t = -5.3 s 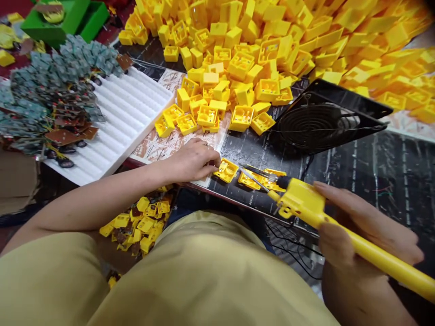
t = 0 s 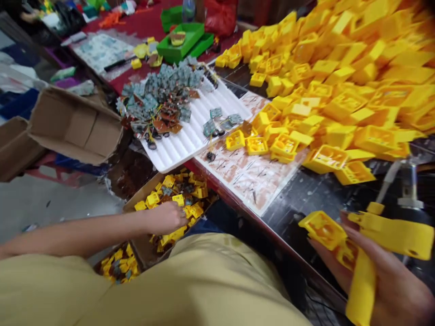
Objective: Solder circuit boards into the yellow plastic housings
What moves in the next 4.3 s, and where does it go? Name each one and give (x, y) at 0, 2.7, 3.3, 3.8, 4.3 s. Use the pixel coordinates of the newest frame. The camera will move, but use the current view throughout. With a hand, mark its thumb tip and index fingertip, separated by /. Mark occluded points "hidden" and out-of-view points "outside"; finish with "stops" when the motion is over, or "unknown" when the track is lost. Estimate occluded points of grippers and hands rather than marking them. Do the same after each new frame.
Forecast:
yellow soldering gun: (384, 241) hidden (412, 314) outside outside
yellow plastic housing: (348, 254) (336, 244) stops
yellow plastic housing: (323, 229) (313, 221) stops
left hand: (181, 222)/(179, 223) (300, 206)/(294, 207) (302, 205)/(294, 207) (302, 206)/(292, 206) (293, 212)/(287, 213)

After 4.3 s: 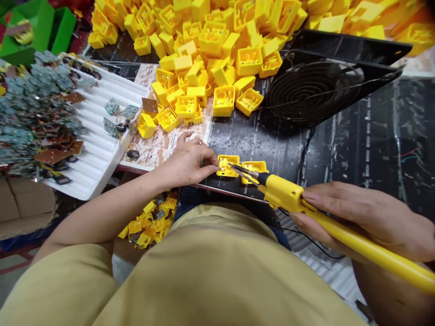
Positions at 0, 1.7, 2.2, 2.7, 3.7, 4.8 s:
yellow soldering gun: (296, 201) (347, 181) (304, 162) (278, 152) (225, 142) (311, 183)
yellow plastic housing: (254, 171) (254, 171) (254, 171) (246, 172) hidden (243, 168)
yellow plastic housing: (228, 166) (230, 167) (183, 186) hidden hidden hidden
yellow plastic housing: hidden hidden hidden (201, 150) (214, 156) (221, 169)
small wired circuit board: (150, 107) (150, 107) (150, 107) (150, 107) (156, 69) (200, 172)
left hand: (215, 167)/(213, 170) (214, 168)/(214, 164) (182, 193)/(192, 174) (201, 158)/(196, 154) (149, 77)/(156, 73) (205, 162)/(206, 165)
right hand: (294, 211)/(298, 204) (330, 211)/(369, 165) unknown

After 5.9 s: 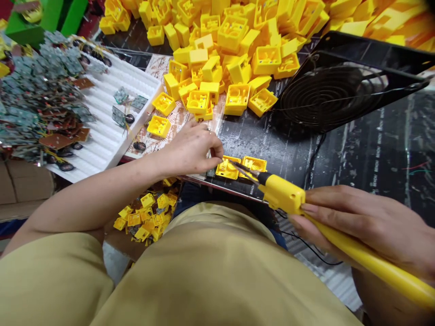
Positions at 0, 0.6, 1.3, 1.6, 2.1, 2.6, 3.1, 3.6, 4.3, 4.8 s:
yellow soldering gun: (296, 202) (283, 200) (284, 206) (300, 204) (304, 189) (309, 171) (244, 139) (231, 138) (275, 160) (286, 203)
yellow plastic housing: (254, 167) (254, 167) (254, 167) (254, 167) (254, 167) (254, 167) hidden hidden (245, 169) (252, 166)
yellow plastic housing: (228, 168) (228, 168) (228, 168) (228, 168) (228, 168) (228, 168) (221, 168) (220, 169) (225, 168) (225, 168)
small wired circuit board: (211, 170) (211, 172) (209, 170) (208, 170) (207, 169) (200, 166) (200, 168) (198, 161) hidden hidden
left hand: (217, 159)/(215, 162) (218, 159)/(216, 164) (217, 162)/(212, 168) (217, 163)/(214, 168) (204, 137)/(197, 140) (203, 152)/(204, 144) (204, 157)/(211, 138) (207, 156)/(212, 155) (211, 159)/(214, 160) (211, 160)/(214, 161)
right hand: (291, 215)/(294, 213) (283, 210)/(287, 210) (284, 214)/(297, 219) (305, 220)/(307, 216) unknown

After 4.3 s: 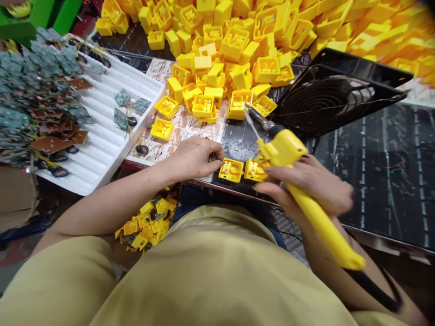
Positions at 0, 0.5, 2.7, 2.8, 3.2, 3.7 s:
yellow soldering gun: (287, 161) (299, 202) hidden hidden (293, 156) (299, 157)
yellow plastic housing: (256, 170) (263, 168) hidden hidden (264, 168) (255, 171)
yellow plastic housing: (162, 130) (162, 130) (227, 174) (229, 172) (205, 153) (238, 165)
left hand: (217, 162)/(220, 163) (217, 162)/(219, 164) (219, 173)/(237, 169) (220, 173)/(237, 172) (214, 170)/(211, 131) (183, 131)/(180, 129)
right hand: (255, 188)/(260, 173) (292, 215)/(297, 207) unknown

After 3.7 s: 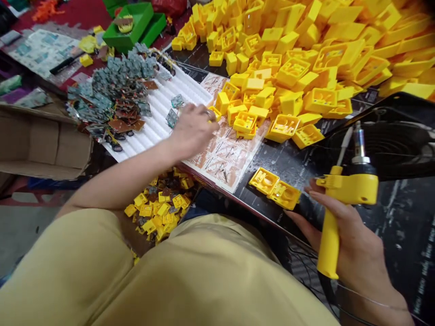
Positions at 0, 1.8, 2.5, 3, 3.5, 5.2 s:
yellow soldering gun: (343, 195) (412, 262) (332, 245) (352, 245) (356, 240) (417, 238)
yellow plastic housing: (285, 195) (292, 202) stops
yellow plastic housing: (264, 181) (264, 181) (264, 181) (264, 181) (264, 181) (270, 187)
left hand: (222, 139)/(219, 136) (256, 180)/(253, 180) (255, 180)/(251, 181) (254, 181)/(253, 183) (261, 171)/(262, 171) (265, 197)/(287, 176)
right hand: (290, 210)/(313, 187) outside (315, 248)/(332, 253) (355, 261)/(350, 258) (345, 248)/(366, 222) (342, 236)/(367, 219)

